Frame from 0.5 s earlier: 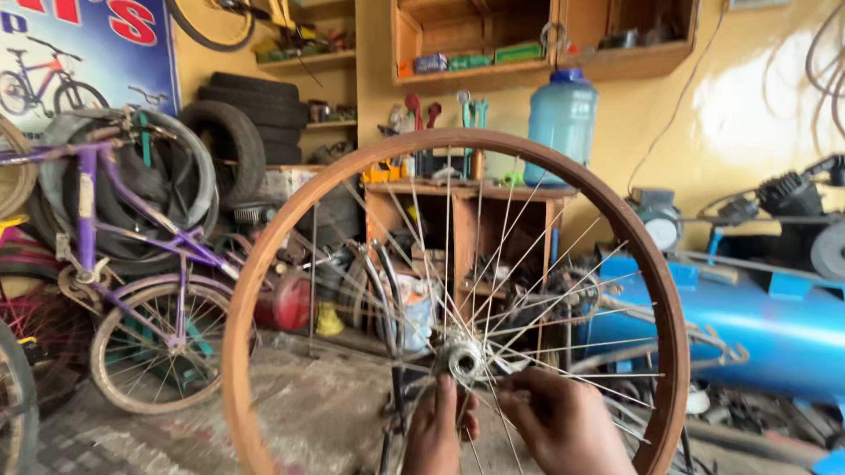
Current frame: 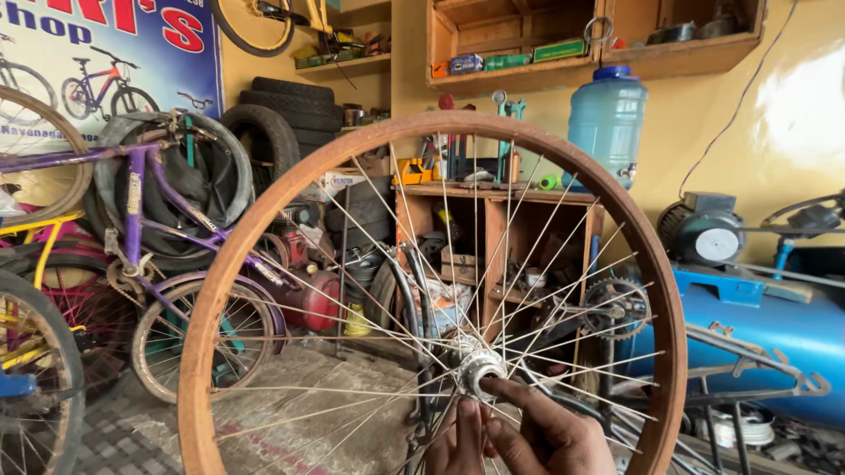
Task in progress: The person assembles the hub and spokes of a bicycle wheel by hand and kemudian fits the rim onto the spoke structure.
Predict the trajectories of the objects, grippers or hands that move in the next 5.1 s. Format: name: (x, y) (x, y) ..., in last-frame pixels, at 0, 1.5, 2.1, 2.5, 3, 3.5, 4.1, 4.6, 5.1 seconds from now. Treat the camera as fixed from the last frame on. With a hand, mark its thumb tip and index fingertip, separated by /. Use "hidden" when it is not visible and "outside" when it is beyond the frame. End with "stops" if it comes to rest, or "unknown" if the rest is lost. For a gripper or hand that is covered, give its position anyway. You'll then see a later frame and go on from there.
rusty spoked bicycle wheel: (473, 364) (480, 372) (484, 376) (472, 373) (484, 380) (472, 384) (481, 385) stops
left hand: (468, 399)/(489, 408) (473, 406)/(459, 389) (471, 405)/(466, 392) (464, 398)/(456, 399) (478, 408)/(462, 393) (459, 409)/(481, 425) (465, 412)/(508, 433) (471, 411)/(501, 425) (479, 411)/(500, 420)
right hand: (494, 426)/(497, 387) (510, 441)/(510, 387) (531, 423)/(531, 410) (517, 450)/(504, 391) (537, 431)/(514, 397) (538, 417)/(544, 402) (507, 417)/(520, 396) (509, 417)/(527, 404) (541, 435)/(516, 404)

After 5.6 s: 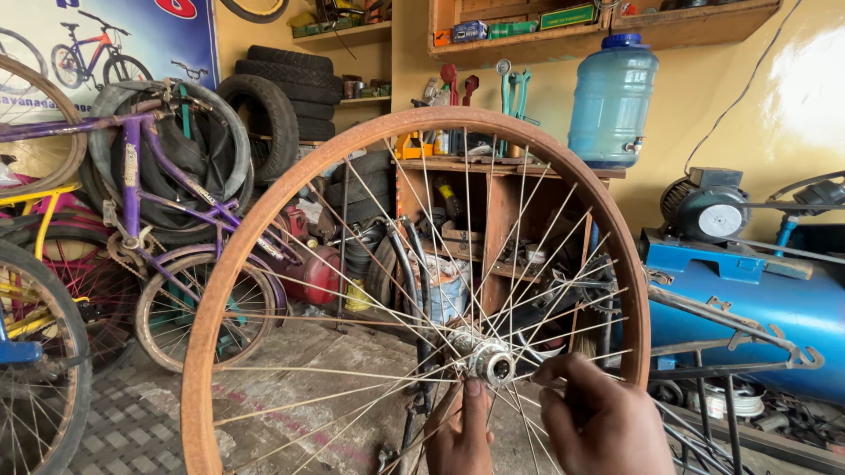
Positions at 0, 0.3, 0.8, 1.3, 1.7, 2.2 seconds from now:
left hand: (469, 384)/(474, 384) (469, 382)/(483, 384) (477, 383)/(495, 394) (474, 382)/(493, 392) (477, 382)/(495, 392) (473, 383)/(495, 403)
right hand: (551, 403)/(550, 383) (516, 385)/(538, 353) (513, 388)/(531, 357) stops

